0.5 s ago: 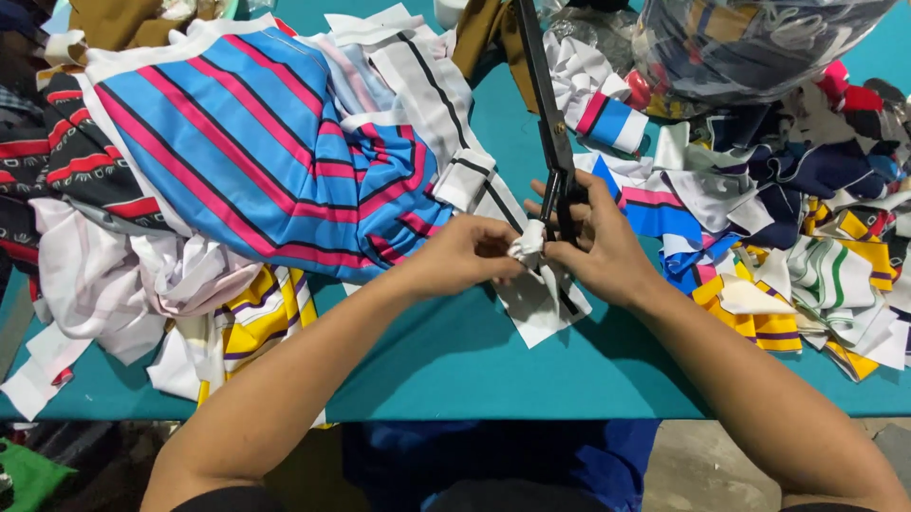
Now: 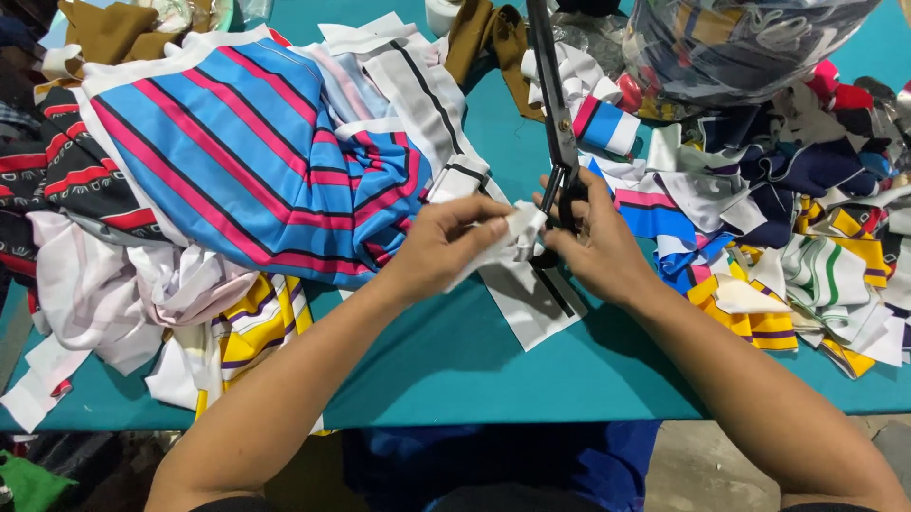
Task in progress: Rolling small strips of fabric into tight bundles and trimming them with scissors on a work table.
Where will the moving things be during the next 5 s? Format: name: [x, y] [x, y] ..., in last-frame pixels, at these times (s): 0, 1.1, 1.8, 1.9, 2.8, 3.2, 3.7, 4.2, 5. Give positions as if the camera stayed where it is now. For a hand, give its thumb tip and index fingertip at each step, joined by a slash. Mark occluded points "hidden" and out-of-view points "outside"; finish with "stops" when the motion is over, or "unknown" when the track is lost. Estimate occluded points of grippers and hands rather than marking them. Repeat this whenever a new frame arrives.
small white fabric strip: [510, 236] [527, 236] [509, 236] [501, 239] [519, 242] [525, 257] [524, 258] [535, 241] [523, 243]
left hand: [504, 224]/[519, 219] [516, 250]/[512, 225] [496, 208]/[501, 221] [491, 209]/[493, 220] [499, 230]/[515, 222] [523, 247]/[538, 240] [518, 262]/[528, 246] [534, 261]/[543, 219] [535, 242]/[538, 249]
right hand: [548, 236]/[565, 168] [524, 248]/[559, 169] [524, 244]/[567, 169] [523, 243]/[569, 171] [554, 232]/[570, 176] [535, 237]/[568, 170] [535, 253]/[563, 172] [533, 236]/[561, 173] [528, 233]/[575, 172]

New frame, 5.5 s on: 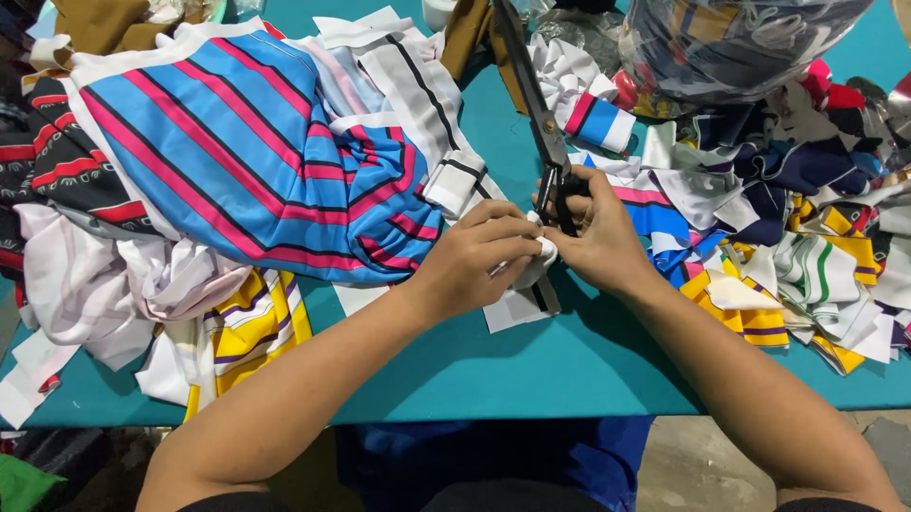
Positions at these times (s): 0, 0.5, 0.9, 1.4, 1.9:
small white fabric strip: [537, 252] [518, 252] [534, 237] [513, 227] [523, 235]
left hand: [528, 251]/[540, 251] [519, 258]/[537, 228] [526, 250]/[535, 222] [500, 228]/[499, 238] [515, 253]/[527, 244]

